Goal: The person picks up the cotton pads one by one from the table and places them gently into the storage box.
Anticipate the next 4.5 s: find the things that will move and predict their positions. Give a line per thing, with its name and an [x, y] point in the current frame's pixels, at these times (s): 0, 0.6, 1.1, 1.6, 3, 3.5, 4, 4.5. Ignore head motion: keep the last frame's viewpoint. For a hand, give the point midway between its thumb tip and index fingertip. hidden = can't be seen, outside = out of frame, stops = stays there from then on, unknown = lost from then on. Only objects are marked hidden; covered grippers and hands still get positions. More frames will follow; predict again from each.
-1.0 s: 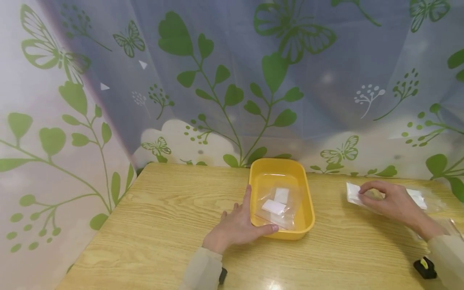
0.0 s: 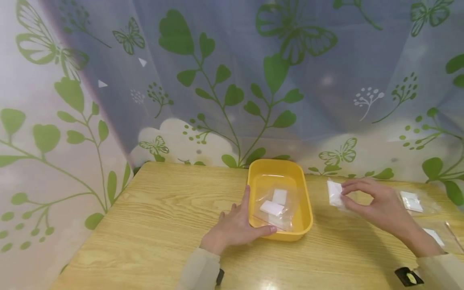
cotton pad in clear plastic bag: [338, 194] [318, 195] [298, 193] [283, 193] [273, 203] stops
right hand: [338, 197] [319, 196] [299, 194] [288, 194] [288, 189] [299, 192] [314, 196] [330, 200]

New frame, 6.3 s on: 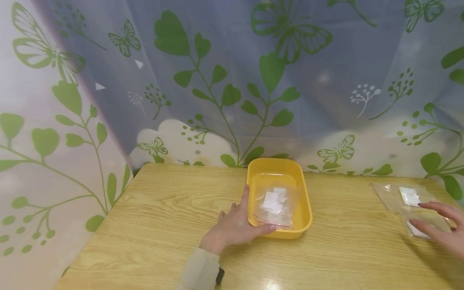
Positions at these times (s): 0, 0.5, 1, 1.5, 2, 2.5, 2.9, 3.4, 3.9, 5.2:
cotton pad in clear plastic bag: [422, 229] [422, 229] [425, 231] [423, 233] [416, 228] [408, 224] [395, 217] [379, 207] [359, 198] [317, 192]
right hand: [404, 202] [405, 217] [405, 228] [407, 227] unknown

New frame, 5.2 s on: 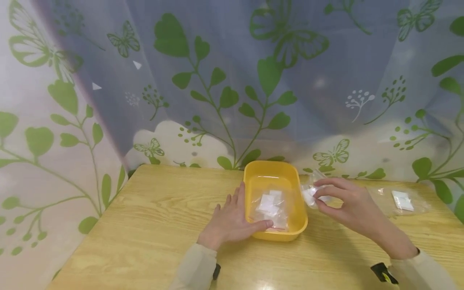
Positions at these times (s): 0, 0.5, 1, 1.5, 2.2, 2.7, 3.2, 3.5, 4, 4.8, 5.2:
cotton pad in clear plastic bag: [313, 194] [297, 193] [283, 197] [277, 196] [275, 204] stops
right hand: [310, 198] [297, 198] [283, 196] [280, 197] [283, 193] [298, 190] [313, 191] [321, 193] [336, 193] [360, 190] [371, 186]

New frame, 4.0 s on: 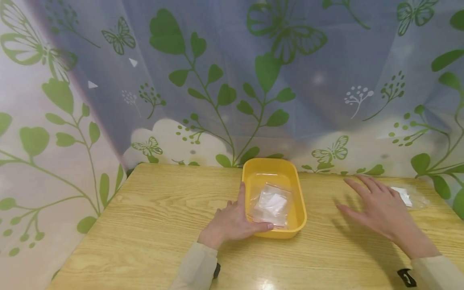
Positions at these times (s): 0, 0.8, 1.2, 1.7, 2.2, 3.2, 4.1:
cotton pad in clear plastic bag: [402, 196] [402, 196] [402, 196] [402, 196] [395, 195] [382, 194] [366, 194]
right hand: [335, 190] [359, 187] [370, 183] [381, 182] [382, 192] [374, 194] [363, 198]

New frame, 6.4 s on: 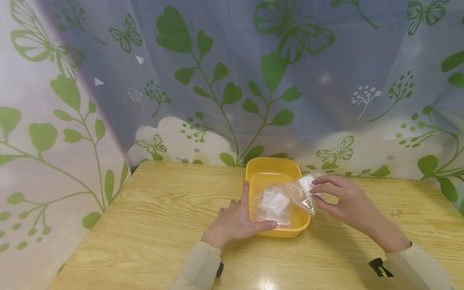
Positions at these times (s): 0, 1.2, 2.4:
cotton pad in clear plastic bag: [304, 190] [275, 195] hidden
right hand: [309, 194] [281, 192] unknown

